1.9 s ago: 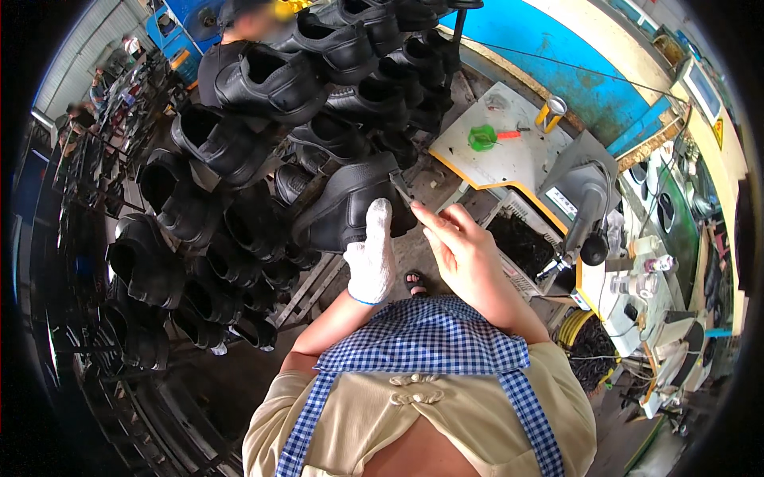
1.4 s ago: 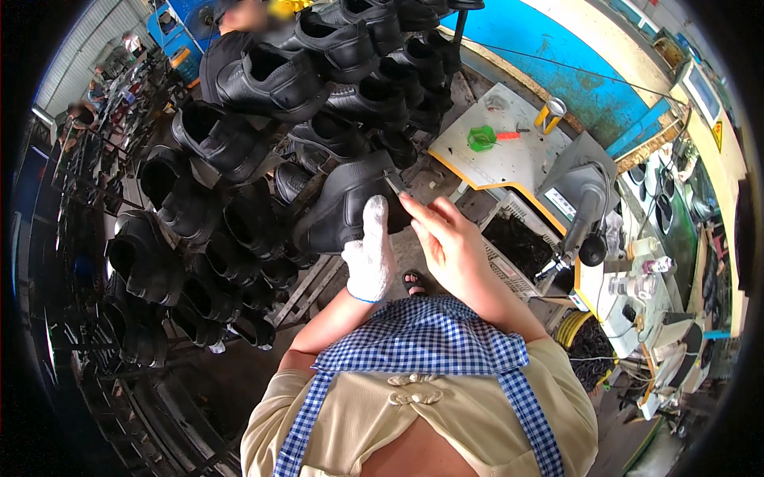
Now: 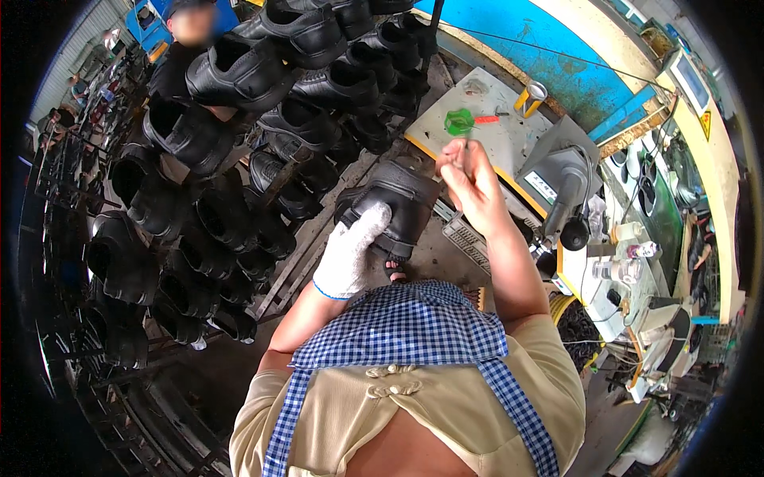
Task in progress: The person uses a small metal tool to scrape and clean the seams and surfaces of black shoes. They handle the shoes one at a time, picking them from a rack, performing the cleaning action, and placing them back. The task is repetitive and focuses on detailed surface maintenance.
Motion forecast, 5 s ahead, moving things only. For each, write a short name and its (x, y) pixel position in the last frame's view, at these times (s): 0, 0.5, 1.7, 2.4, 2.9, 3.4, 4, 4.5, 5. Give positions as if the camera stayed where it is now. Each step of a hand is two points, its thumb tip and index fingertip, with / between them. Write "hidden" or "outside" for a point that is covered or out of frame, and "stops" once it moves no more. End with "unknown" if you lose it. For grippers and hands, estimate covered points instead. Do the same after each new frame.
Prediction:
small metal scraping knife: (463, 155) hidden (368, 194) (381, 200) (363, 186) (351, 177) (375, 196) (357, 274) (340, 313)
black leather shoe: (388, 209) (387, 185) (327, 249) (339, 250) (305, 210) (286, 225) (267, 166) stops
left hand: (383, 208)/(396, 195) (390, 268)/(390, 200) (366, 229)/(350, 178) (370, 231)/(351, 184) (242, 190)/(246, 175) (305, 284)/(317, 253) (302, 175)/(301, 170) (302, 307)/(307, 305) (246, 327)/(242, 329)
right hand: (450, 168)/(439, 156) (472, 215)/(428, 207) (416, 208)/(380, 197) (433, 210)/(400, 201) (433, 242)/(423, 188) (343, 197)/(332, 166) (373, 218)/(366, 209) (348, 282)/(350, 289) (336, 324)/(340, 330)

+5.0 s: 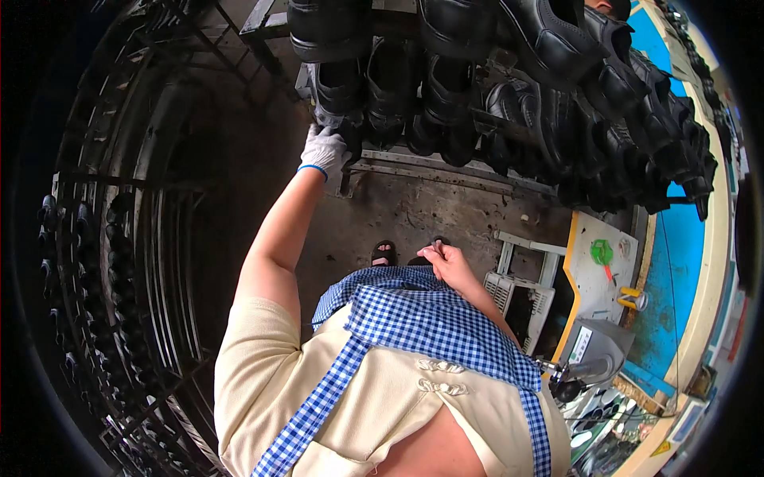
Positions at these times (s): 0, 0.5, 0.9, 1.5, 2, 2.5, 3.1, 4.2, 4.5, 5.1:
small metal scraping knife: (437, 248) (449, 221) (462, 188) (456, 228) (464, 219) (439, 231) (421, 241) (410, 233) (412, 246) hidden
black leather shoe: (343, 137) (394, 196) (409, 221) (450, 251) (415, 219) (383, 219) (364, 227) (357, 231) (360, 226) (343, 207)
left hand: (348, 154)/(340, 150) (365, 186)/(372, 180) (415, 226)/(420, 218) (439, 245)/(451, 237) (445, 224)/(443, 212) (428, 217)/(423, 219) (413, 244)/(415, 231) (395, 215)/(383, 220) (396, 225)/(380, 213) (360, 214)/(355, 203)
right hand: (425, 251)/(418, 256) (401, 217)/(428, 175) (453, 200)/(452, 194) (458, 239)/(461, 216) (468, 206)/(464, 192) (460, 212)/(460, 209) (441, 233)/(441, 219) (421, 219)/(423, 210) (424, 232)/(420, 223) (445, 215)/(438, 207)

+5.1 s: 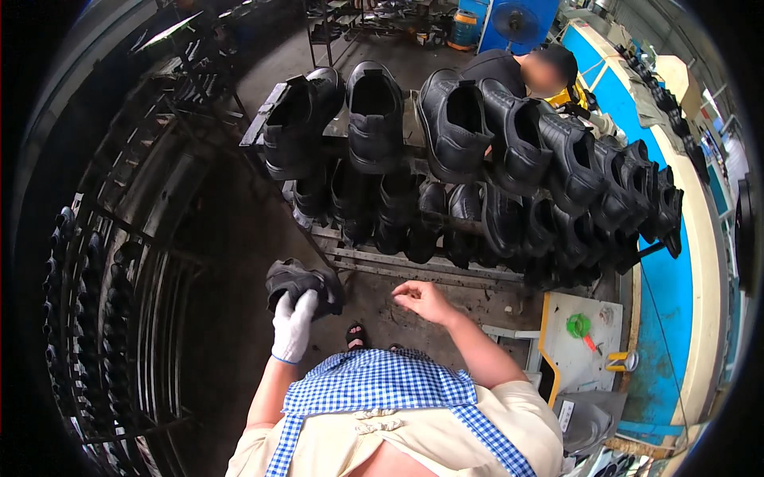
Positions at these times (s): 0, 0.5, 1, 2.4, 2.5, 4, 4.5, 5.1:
small metal scraping knife: hidden hidden (390, 268) hidden hidden (409, 318) (402, 299) (392, 269)
black leather shoe: (303, 289) (315, 273) (290, 310) (336, 327) (330, 320) (314, 228) stops
black leather shoe: (356, 230) hidden hidden hidden hidden (348, 232) (353, 269) (313, 288)
left hand: (314, 294)/(313, 286) (298, 308)/(285, 291) (307, 290)/(286, 249) (362, 321)/(361, 280) (344, 306)/(341, 267) (355, 238)/(339, 225) (366, 300)/(360, 291) (300, 277)/(282, 251)
right hand: (392, 301)/(388, 295) (379, 298)/(352, 310) (366, 289)/(362, 279) (387, 297)/(387, 290) (387, 305)/(389, 300) (396, 317)/(393, 323) (389, 280)/(361, 288) (382, 284)/(382, 283)

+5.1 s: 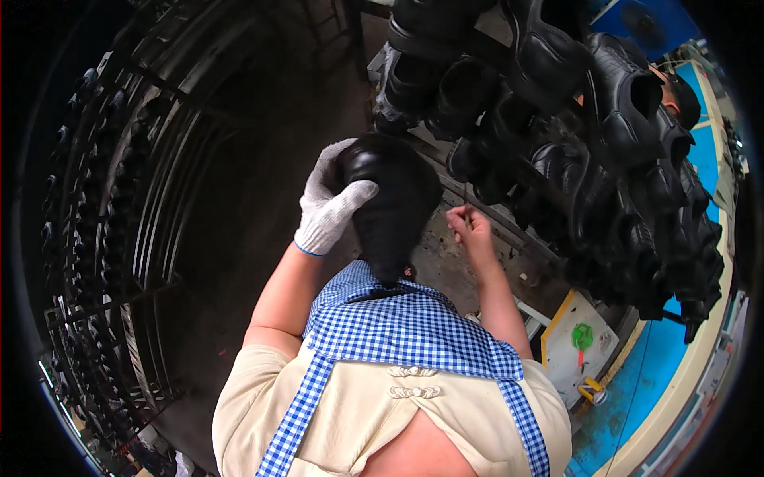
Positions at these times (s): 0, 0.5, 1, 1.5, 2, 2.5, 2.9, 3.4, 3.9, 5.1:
small metal scraping knife: (466, 205) (428, 237) (424, 261) (406, 273) (462, 181) (440, 210) (421, 235) (425, 221) (449, 220) (441, 241)
black leather shoe: (388, 205) (395, 255) (397, 278) (373, 226) (396, 192) (409, 207) (395, 214) (399, 213) (404, 217) (423, 219)
left hand: (376, 186)/(357, 143) (413, 238)/(414, 188) (427, 266)/(428, 216) (357, 164)/(361, 145) (325, 179)/(348, 178) (386, 215)/(387, 202) (419, 232)/(417, 220) (419, 228)/(416, 220) (424, 231)/(425, 214) (417, 276)/(420, 245)
right hand: (449, 217)/(448, 214) (453, 223)/(441, 209) (460, 246)/(462, 240) (436, 267)/(439, 260) (415, 234)/(450, 172) (408, 236)/(438, 174) (441, 220)/(440, 204) (430, 218)/(433, 208) (438, 214)/(441, 208) (432, 247)/(409, 245)

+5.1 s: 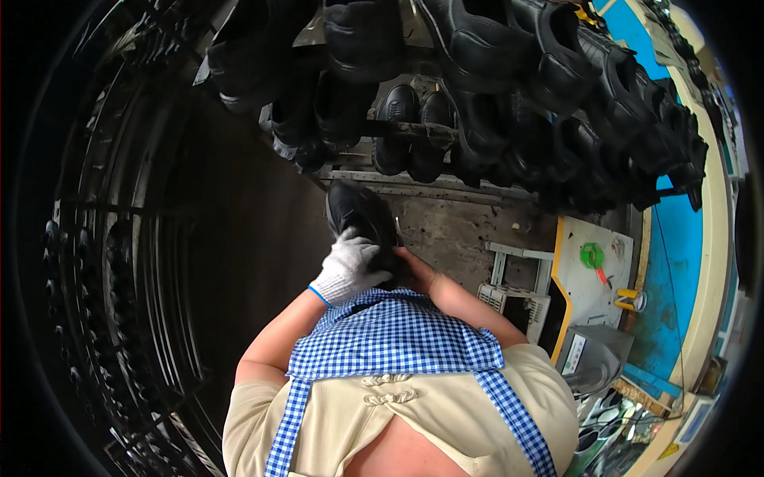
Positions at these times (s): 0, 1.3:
black leather shoe: (363, 227) (357, 165)
left hand: (385, 279)/(375, 250) (464, 202)/(462, 159)
right hand: (392, 246)/(374, 253) (504, 147)/(509, 132)

